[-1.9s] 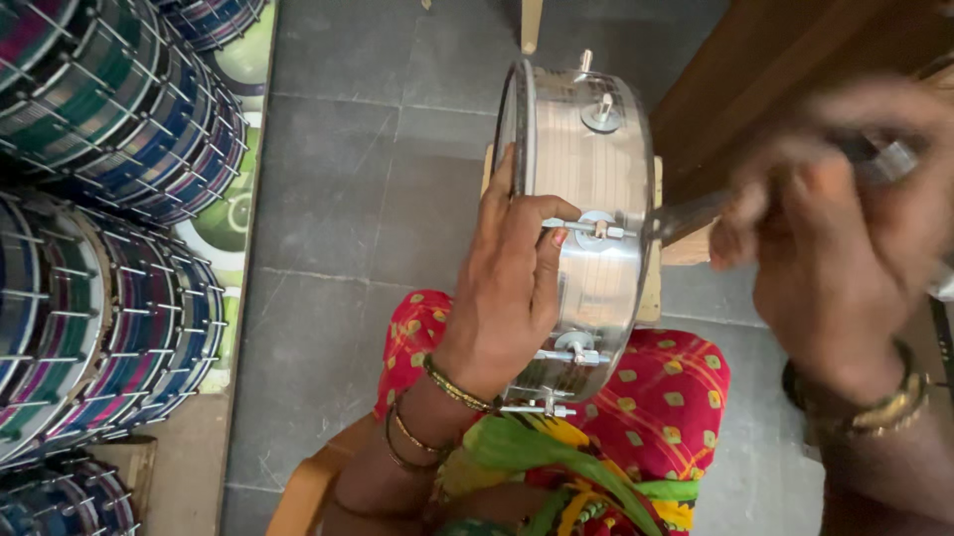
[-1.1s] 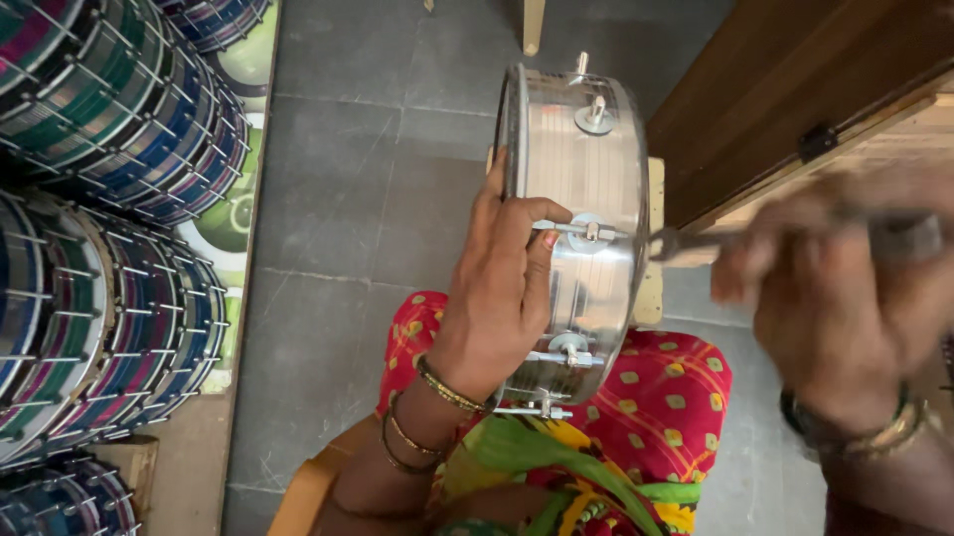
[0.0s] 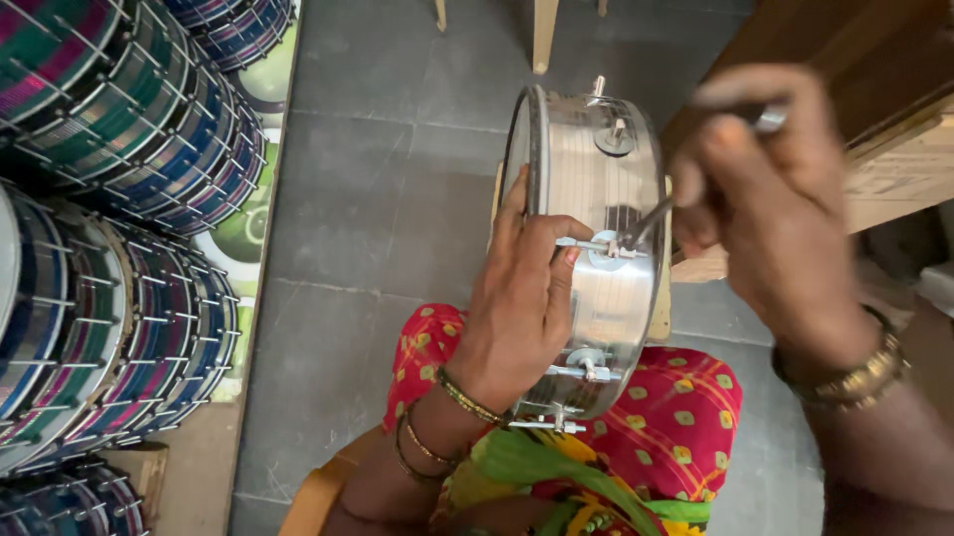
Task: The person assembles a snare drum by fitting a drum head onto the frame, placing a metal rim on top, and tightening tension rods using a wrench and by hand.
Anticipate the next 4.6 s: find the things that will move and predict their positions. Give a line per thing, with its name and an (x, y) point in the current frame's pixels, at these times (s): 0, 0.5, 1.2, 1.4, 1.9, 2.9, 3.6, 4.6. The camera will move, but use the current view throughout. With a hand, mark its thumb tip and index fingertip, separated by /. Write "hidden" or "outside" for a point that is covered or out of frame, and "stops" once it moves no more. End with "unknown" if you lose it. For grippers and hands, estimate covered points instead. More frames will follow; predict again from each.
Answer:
steel snare drum: (581, 253) (585, 250) (588, 253) (592, 253) (593, 256) (599, 259) (601, 252) (594, 252)
steel wrench: (698, 182) (626, 316) (698, 181) (691, 253) (735, 178) (724, 196) (656, 302) (766, 283)
hooked metal tension rod: (587, 246) (588, 242) (594, 250) (598, 248) (604, 246) (611, 255) (609, 246) (607, 245)
left hand: (572, 246)/(581, 223) (568, 245)/(578, 218) (582, 249)/(589, 227) (586, 252)/(594, 229) (588, 247)/(600, 224) (601, 257)/(608, 238) (593, 253)/(604, 226) (591, 252)/(601, 231)
right hand: (734, 125)/(726, 98) (592, 392)/(570, 390) (703, 125)/(698, 110) (708, 240)/(694, 243) (774, 120)/(771, 99) (755, 125)/(735, 111) (639, 358)/(632, 364) (824, 267)/(834, 256)

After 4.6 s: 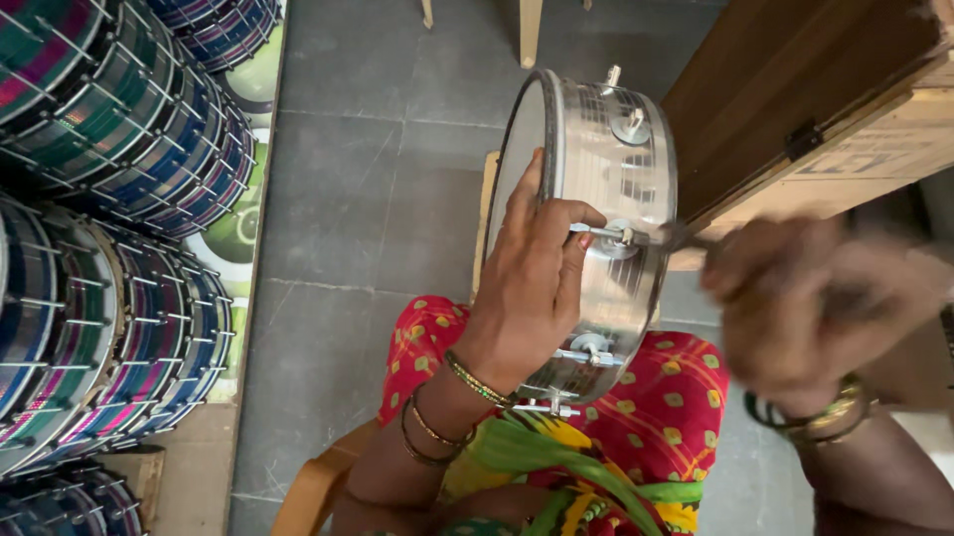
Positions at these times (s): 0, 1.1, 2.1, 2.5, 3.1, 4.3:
steel wrench: (753, 261) (729, 208) hidden hidden hidden hidden
hooked metal tension rod: (596, 231) (581, 226) (566, 225) (565, 218) (568, 222) (572, 224)
left hand: (581, 238)/(590, 217) (556, 232)/(558, 202) (558, 232)/(518, 178) (557, 228)/(516, 176) (561, 234)/(523, 182) (565, 234)/(531, 187)
right hand: (809, 243)/(819, 231) (761, 186)/(750, 196) (616, 248)/(619, 214) (623, 235)/(625, 208) (631, 241)/(637, 204) (632, 254)/(639, 204)

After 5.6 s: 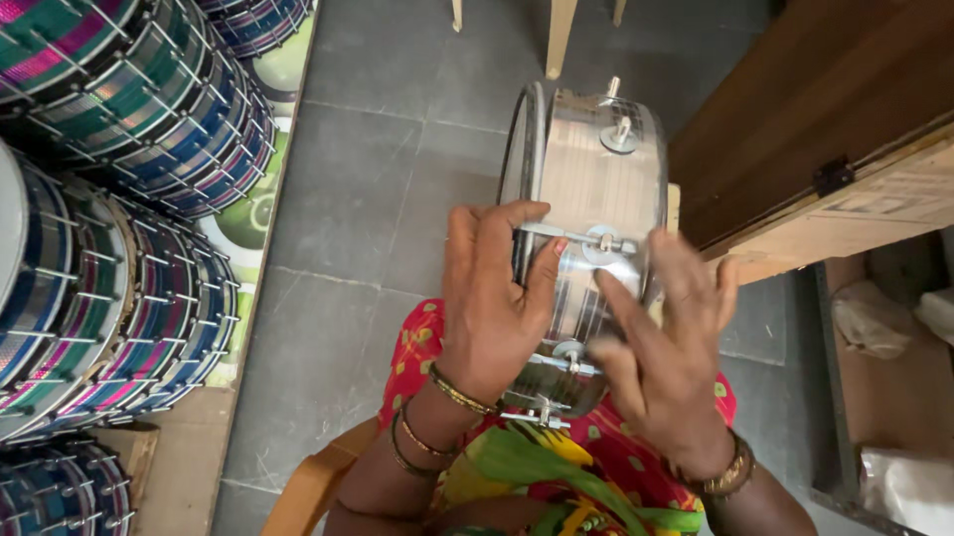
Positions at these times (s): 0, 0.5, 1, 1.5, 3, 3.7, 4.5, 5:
steel snare drum: (581, 249) (588, 252) (593, 252) (595, 255) (589, 254) (586, 257) (586, 267) (585, 273)
hooked metal tension rod: (575, 237) (590, 243) (597, 244) (596, 245) (591, 239) (683, 216) outside hidden
left hand: (557, 243)/(538, 204) (571, 253)/(552, 213) (578, 252)/(559, 210) (579, 253)/(561, 211) (563, 272)/(530, 221) (541, 281)/(578, 232) (529, 278)/(563, 248) (530, 280)/(556, 247)
right hand: (594, 334)/(602, 274) (656, 277)/(650, 252) (650, 258)/(657, 226) (644, 268)/(648, 246) (640, 262)/(645, 239) (729, 203)/(741, 180) outside outside

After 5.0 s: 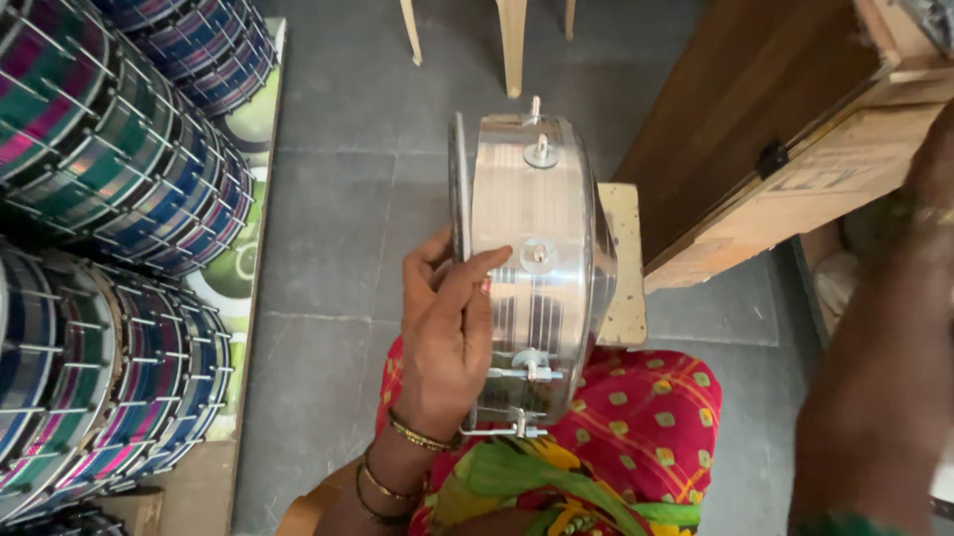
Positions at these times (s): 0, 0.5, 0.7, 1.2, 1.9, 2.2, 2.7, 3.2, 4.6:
steel snare drum: (531, 271) (546, 251) (524, 249) (528, 247) (543, 241) (536, 246) (539, 233) (528, 201) (585, 231)
steel wrench: hidden hidden (651, 298) (624, 249) hidden hidden hidden hidden (680, 248)
left hand: (479, 284)/(498, 249) (543, 396)/(515, 352) (514, 365)/(482, 343) (499, 252)/(474, 248) (560, 210)/(525, 211) (547, 204)/(511, 205) (547, 199)/(518, 197) (527, 207)/(506, 201) (555, 208)/(539, 211)
right hand: (930, 85)/(939, 88) (679, 260)/(679, 255) (660, 283)/(657, 280) (626, 268)/(632, 263) (611, 256)/(617, 259) (604, 258)/(611, 262) (595, 255)/(607, 264) (609, 259)/(619, 258) (674, 245)/(682, 241)

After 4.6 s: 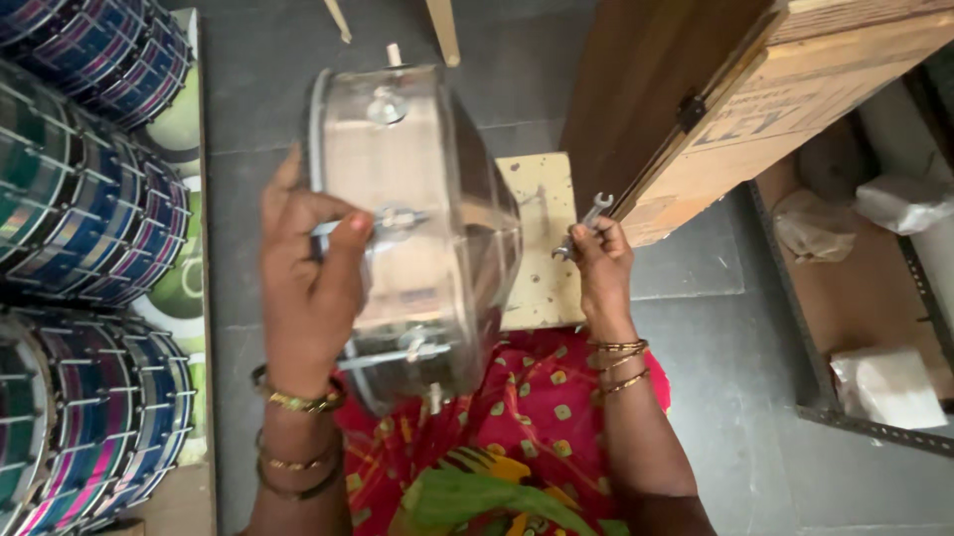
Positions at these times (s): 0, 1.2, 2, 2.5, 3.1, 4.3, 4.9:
steel wrench: (583, 228) (540, 235) (531, 173) (523, 108) (455, 219) (435, 216) (450, 106)
left hand: (367, 217)/(360, 221) (439, 175)/(420, 171) (427, 180)/(410, 175) (427, 180)/(408, 174) (413, 182)/(395, 177) stops
right hand: (577, 226)/(584, 221) (554, 301)/(544, 220) (539, 139)/(548, 121) (525, 55)/(529, 32) (459, 213)/(457, 210) (433, 205)/(436, 209) (424, 49)/(419, 20)

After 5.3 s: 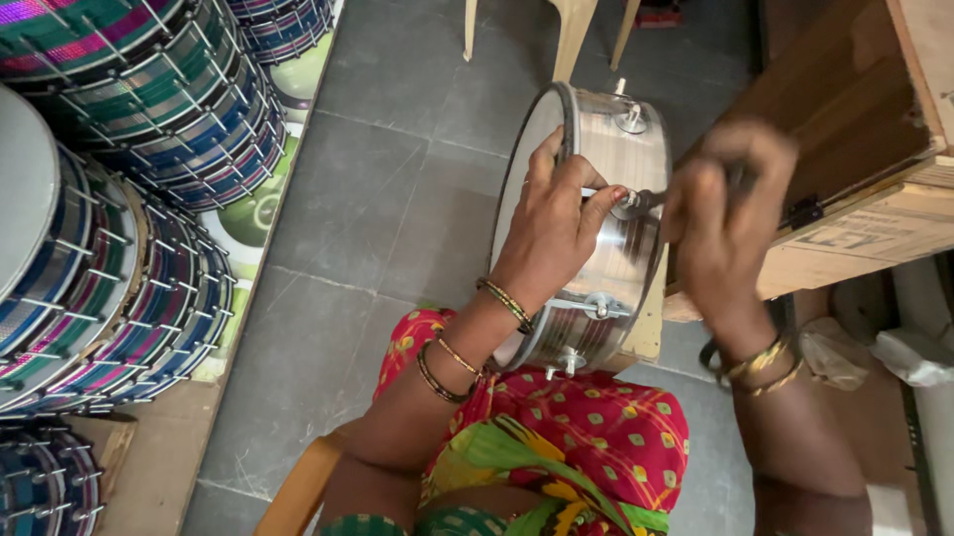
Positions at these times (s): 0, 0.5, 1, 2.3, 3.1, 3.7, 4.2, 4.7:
steel snare drum: (581, 228) (590, 238) (593, 247) (590, 263) (577, 282) (588, 269) (598, 264) (599, 265)
steel wrench: (689, 189) (754, 217) (711, 240) (691, 338) hidden hidden hidden hidden
left hand: (619, 193)/(597, 184) (621, 229)/(599, 218) (622, 272)/(598, 255) (607, 325)/(585, 305) (564, 357)/(547, 339) (585, 368)/(562, 349) (600, 370)/(577, 343) (601, 373)/(578, 349)
right hand: (692, 169)/(705, 148) (790, 189)/(795, 176) (738, 207)/(733, 187) (714, 345)/(713, 311) (647, 275)/(652, 266) (723, 284)/(723, 272) (619, 385)/(635, 365) (621, 380)/(633, 365)

